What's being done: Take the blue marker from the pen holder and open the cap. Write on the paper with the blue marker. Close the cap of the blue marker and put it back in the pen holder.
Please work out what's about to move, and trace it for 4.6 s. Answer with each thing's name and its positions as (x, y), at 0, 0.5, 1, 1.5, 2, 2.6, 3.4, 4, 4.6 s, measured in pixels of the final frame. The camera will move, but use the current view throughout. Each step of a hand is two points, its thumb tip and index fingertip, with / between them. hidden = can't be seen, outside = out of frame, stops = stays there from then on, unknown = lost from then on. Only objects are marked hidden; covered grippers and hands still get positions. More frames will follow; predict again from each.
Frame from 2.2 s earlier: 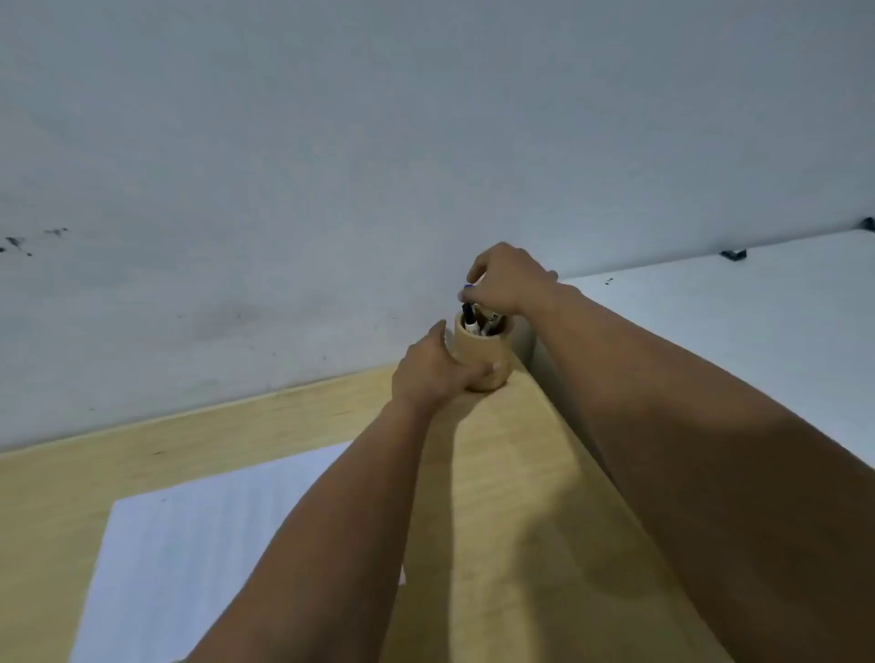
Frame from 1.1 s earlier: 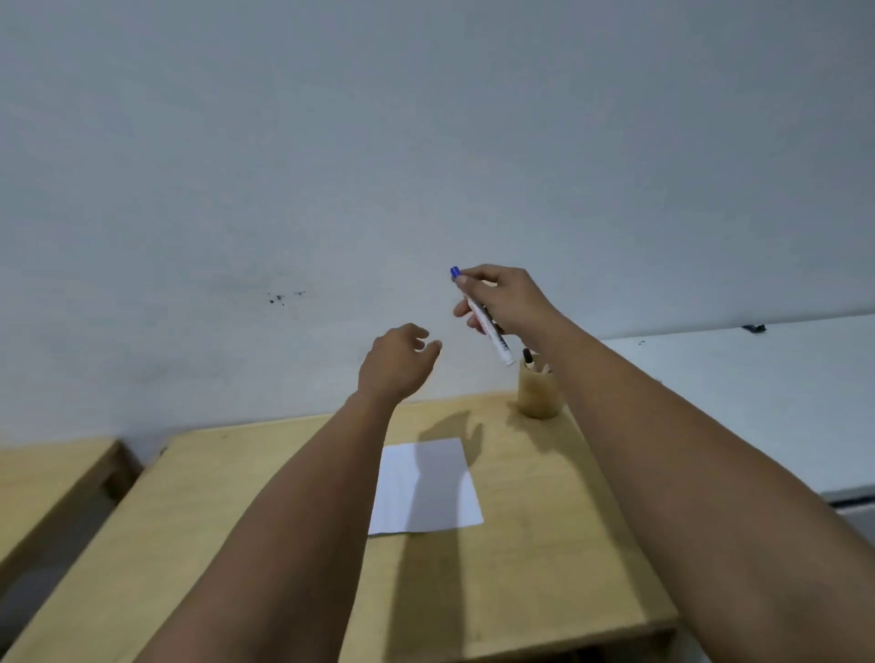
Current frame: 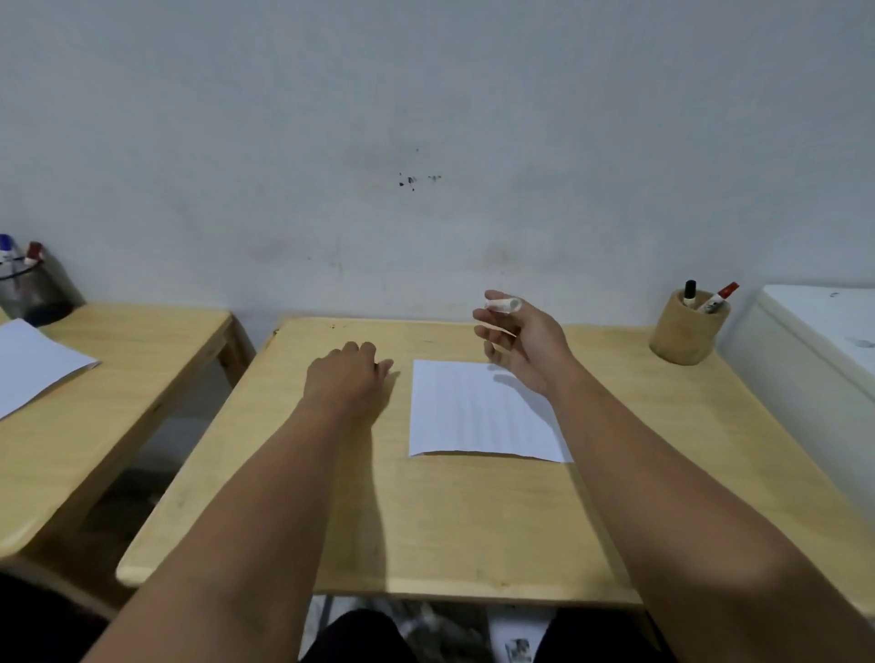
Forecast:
blue marker: (503, 305) (503, 310) (452, 344) (450, 355) (441, 358) (450, 345) (481, 363) (531, 343) (739, 252)
blue marker cap: (400, 330) (385, 355) (372, 375) (372, 375) (372, 375) (372, 375) (432, 324) (512, 315) (763, 217)
left hand: (386, 359)/(365, 363) (424, 399)/(416, 385) (434, 439)/(422, 412) (421, 442)/(384, 407) (421, 440)/(385, 398) (378, 377)/(367, 352) (422, 317)/(432, 317) (506, 309)/(510, 309) (682, 328)/(647, 286)
right hand: (495, 322)/(484, 302) (480, 304)/(469, 308) (419, 333)/(422, 354) (424, 352)/(428, 371) (418, 356)/(419, 373) (411, 333)/(424, 357) (481, 364)/(481, 345) (527, 338)/(526, 327) (744, 239)/(745, 239)

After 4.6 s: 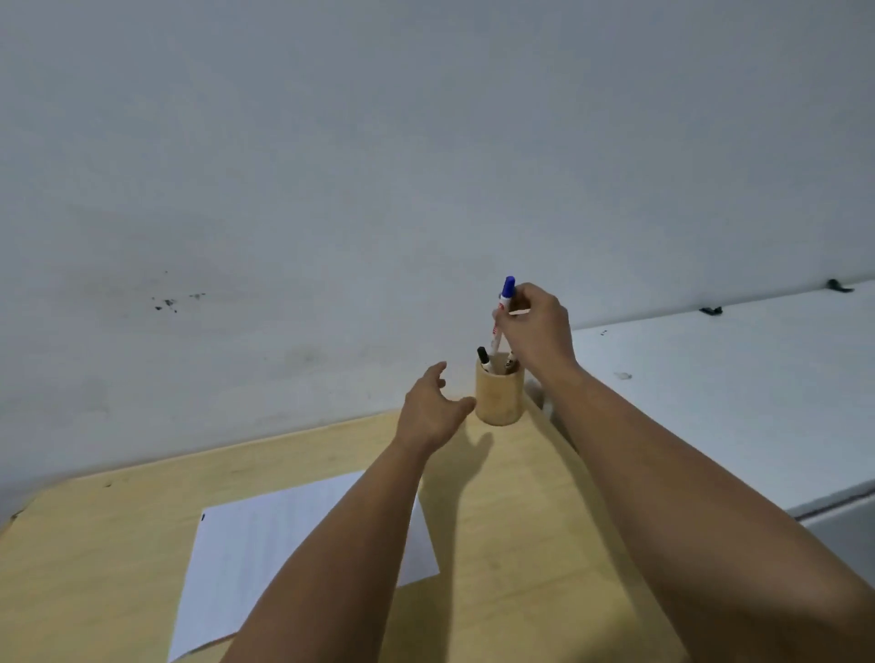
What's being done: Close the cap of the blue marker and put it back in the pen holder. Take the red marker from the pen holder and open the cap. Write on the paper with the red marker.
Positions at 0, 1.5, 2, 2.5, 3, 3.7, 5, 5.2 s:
blue marker: (500, 320) (511, 363) stops
blue marker cap: (509, 287) (520, 351) stops
red marker: (511, 364) (515, 314) (413, 435) (236, 512) (223, 495) (262, 420) (242, 493) (239, 494)
red marker cap: hidden hidden (351, 396) (159, 491) (186, 493) hidden (130, 544) (130, 544)
left hand: (474, 400)/(442, 362) (492, 384)/(455, 346) (309, 394)/(308, 400) (155, 428)/(136, 516) (164, 460)/(152, 510) (160, 504)/(130, 519) (185, 623)/(138, 554) (181, 624)/(138, 555)
right hand: (503, 308)/(503, 307) (527, 273)/(529, 275) (366, 410)/(345, 405) (173, 514)/(189, 519) (202, 506)/(205, 511) (252, 442)/(245, 424) (210, 498)/(217, 517) (208, 503)/(214, 519)

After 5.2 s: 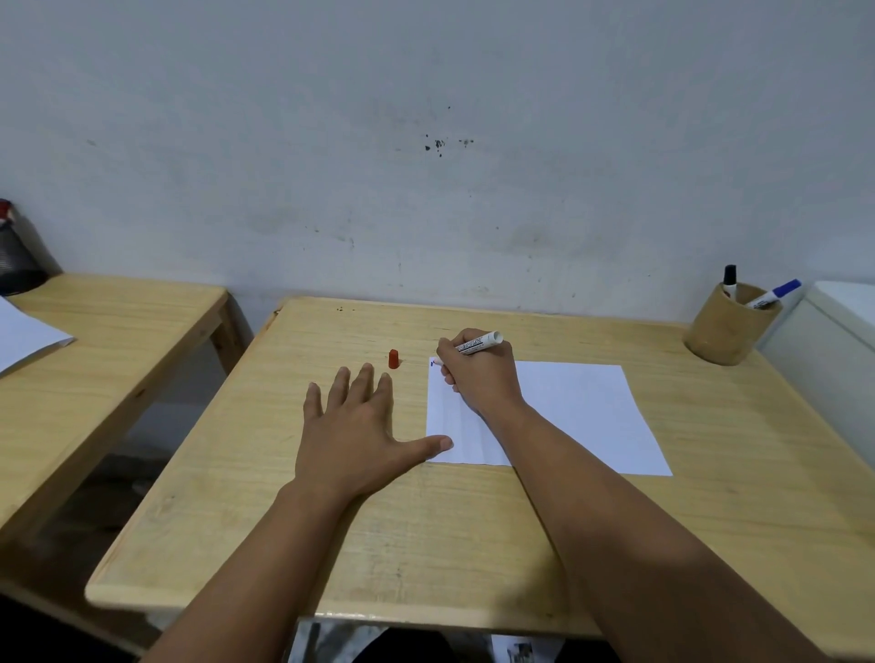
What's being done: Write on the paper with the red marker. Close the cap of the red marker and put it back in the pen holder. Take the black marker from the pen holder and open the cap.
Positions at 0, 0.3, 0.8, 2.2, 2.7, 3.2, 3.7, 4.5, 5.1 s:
red marker: (472, 347) (479, 345) (506, 324) (637, 341) (815, 254) (742, 286) (733, 294) stops
red marker cap: (394, 358) (394, 358) (390, 350) (635, 311) (833, 205) (743, 276) (734, 280) stops
black marker: (730, 288) (730, 288) (730, 288) (730, 288) (730, 288) (730, 288) (815, 214) (662, 267) (603, 245)
black marker cap: (730, 275) (730, 275) (730, 275) (730, 275) (730, 275) (730, 275) (848, 160) (605, 238) (437, 327)
left hand: (445, 435)/(385, 371) (446, 432)/(386, 377) (396, 354)/(399, 347) (629, 299)/(632, 301) (736, 334)/(697, 287) (767, 335)/(723, 300) (757, 326)/(711, 286) (632, 177)/(590, 264) (400, 290)/(374, 321)
right hand: (442, 347)/(443, 362) (447, 343)/(450, 362) (465, 323)/(472, 329) (626, 343)/(626, 309) (809, 234)/(821, 229) (728, 281)/(735, 292) (837, 170)/(828, 183) (631, 262)/(621, 284) (601, 250)/(591, 251)

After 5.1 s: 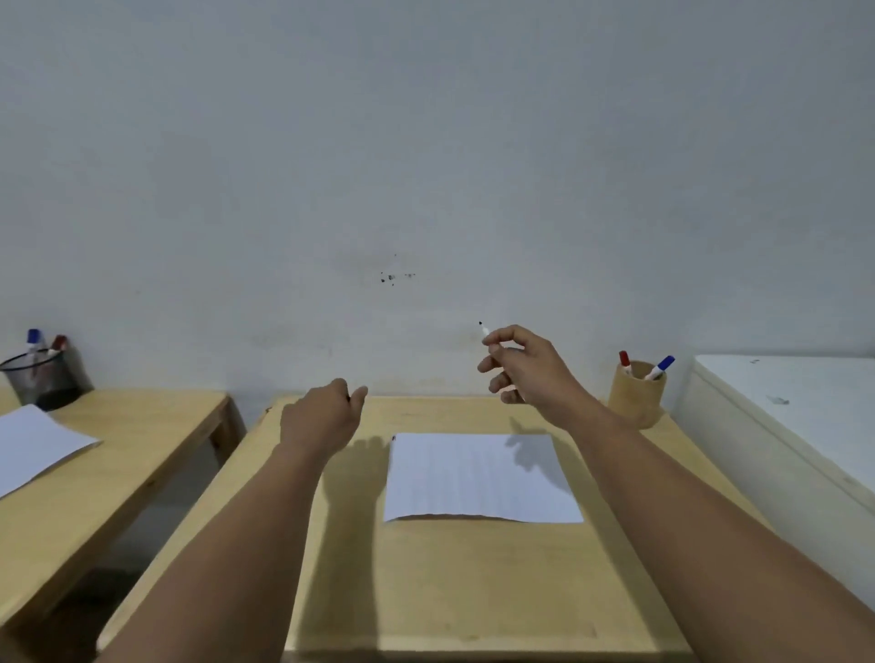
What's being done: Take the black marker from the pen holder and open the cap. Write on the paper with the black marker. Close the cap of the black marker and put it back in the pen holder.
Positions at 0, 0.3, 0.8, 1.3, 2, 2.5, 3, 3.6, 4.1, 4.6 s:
black marker: (494, 343) (497, 360) (463, 390) (433, 425) (427, 426) (428, 424) (454, 401) (447, 405) (486, 396) (599, 359)
black marker cap: (389, 410) (360, 433) (359, 437) (359, 437) (359, 437) (359, 437) (377, 413) (403, 378) (459, 375) (577, 341)
left hand: (358, 384)/(340, 409) (372, 426)/(352, 434) (403, 474)/(378, 456) (401, 494)/(366, 465) (402, 493)/(364, 453) (403, 494)/(364, 457) (359, 435)/(363, 436) (391, 372)/(402, 372) (448, 368)/(460, 368) (558, 344)/(553, 324)
right hand: (494, 346)/(485, 347) (481, 366)/(475, 354) (437, 379)/(433, 395) (404, 419)/(411, 436) (402, 426)/(405, 441) (404, 426)/(406, 441) (415, 394)/(428, 406) (448, 412)/(446, 399) (481, 397)/(477, 390) (599, 362)/(585, 352)

